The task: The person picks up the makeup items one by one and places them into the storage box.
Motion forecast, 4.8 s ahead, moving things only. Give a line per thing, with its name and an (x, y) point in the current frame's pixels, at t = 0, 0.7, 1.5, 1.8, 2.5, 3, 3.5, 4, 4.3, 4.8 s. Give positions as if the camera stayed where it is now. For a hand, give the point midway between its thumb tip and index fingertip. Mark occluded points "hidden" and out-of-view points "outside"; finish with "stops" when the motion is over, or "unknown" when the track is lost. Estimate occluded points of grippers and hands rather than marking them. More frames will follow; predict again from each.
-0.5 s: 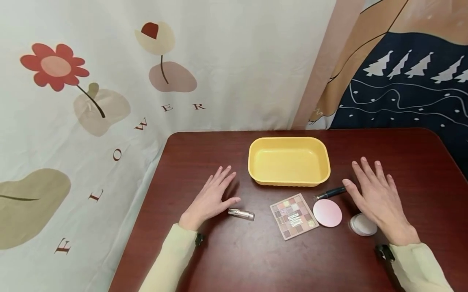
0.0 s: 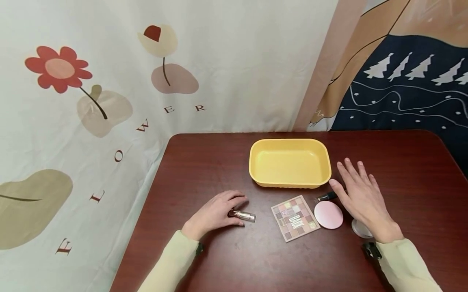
silver lipstick tube: (243, 216) (244, 215) (262, 169) (269, 160) stops
left hand: (239, 213) (236, 216) (256, 171) (262, 163) (261, 158) (261, 159) (267, 154) (250, 161) (248, 167) (249, 171)
right hand: (330, 173) (318, 176) (318, 177) (318, 178) (318, 178) (318, 178) (319, 178) (319, 178) (330, 174) (338, 187)

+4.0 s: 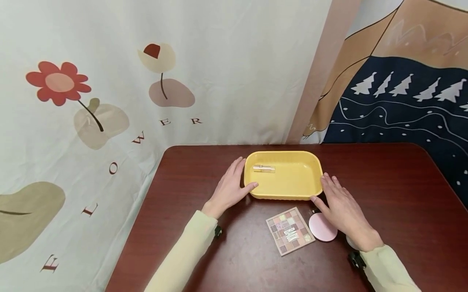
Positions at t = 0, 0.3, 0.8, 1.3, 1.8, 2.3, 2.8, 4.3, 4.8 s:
black makeup pen: (324, 207) (324, 207) (324, 207) (327, 207) (332, 206) (339, 195) (300, 181) (264, 174) (264, 175)
left hand: (245, 171) (243, 178) (244, 182) stops
right hand: (312, 188) (323, 185) (331, 197) (327, 209) (334, 208) (339, 199) (303, 185) (264, 172) (265, 172)

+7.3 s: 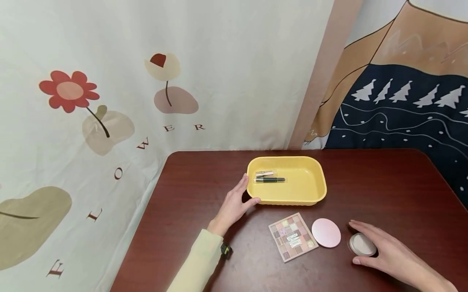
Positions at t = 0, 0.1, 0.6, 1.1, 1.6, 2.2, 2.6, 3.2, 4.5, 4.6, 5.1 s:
small round white jar: (362, 245) (362, 245) (362, 245) (358, 225) (310, 189) (271, 183) (262, 185) (259, 189) stops
right hand: (344, 244) (344, 244) (347, 245) (344, 223) (299, 187) (259, 182) (252, 187) (250, 191) (281, 174) (286, 177) (309, 198)

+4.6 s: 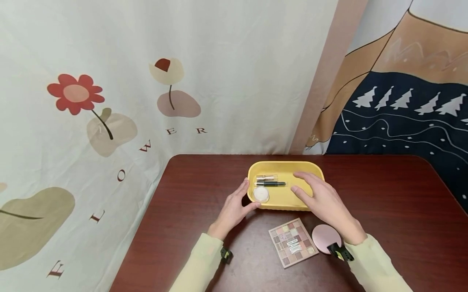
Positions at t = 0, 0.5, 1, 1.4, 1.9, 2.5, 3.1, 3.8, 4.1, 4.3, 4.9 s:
round pink compact: (326, 238) (326, 238) (326, 238) (327, 238) (328, 238) (313, 218) (289, 187) (281, 190) (281, 193) stops
right hand: (287, 182) (310, 203) (315, 232) (315, 240) (318, 239) (305, 220) (281, 189) (273, 192) (273, 195) stops

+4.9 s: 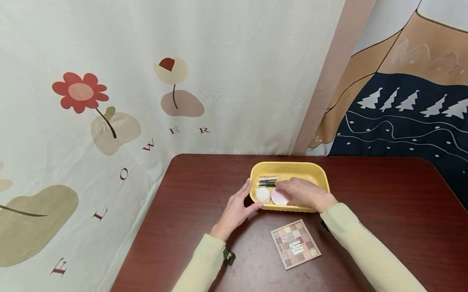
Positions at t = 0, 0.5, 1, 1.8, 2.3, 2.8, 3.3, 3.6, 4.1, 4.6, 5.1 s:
square eyeshadow palette: (296, 244) (296, 244) (296, 244) (296, 244) (296, 244) (296, 245) (298, 240) (298, 230) (307, 196) (306, 183) (307, 186)
right hand: (274, 198) (276, 190) (278, 216) (281, 255) (282, 255) (282, 252) (284, 246) (285, 235) (294, 201) (293, 188) (294, 190)

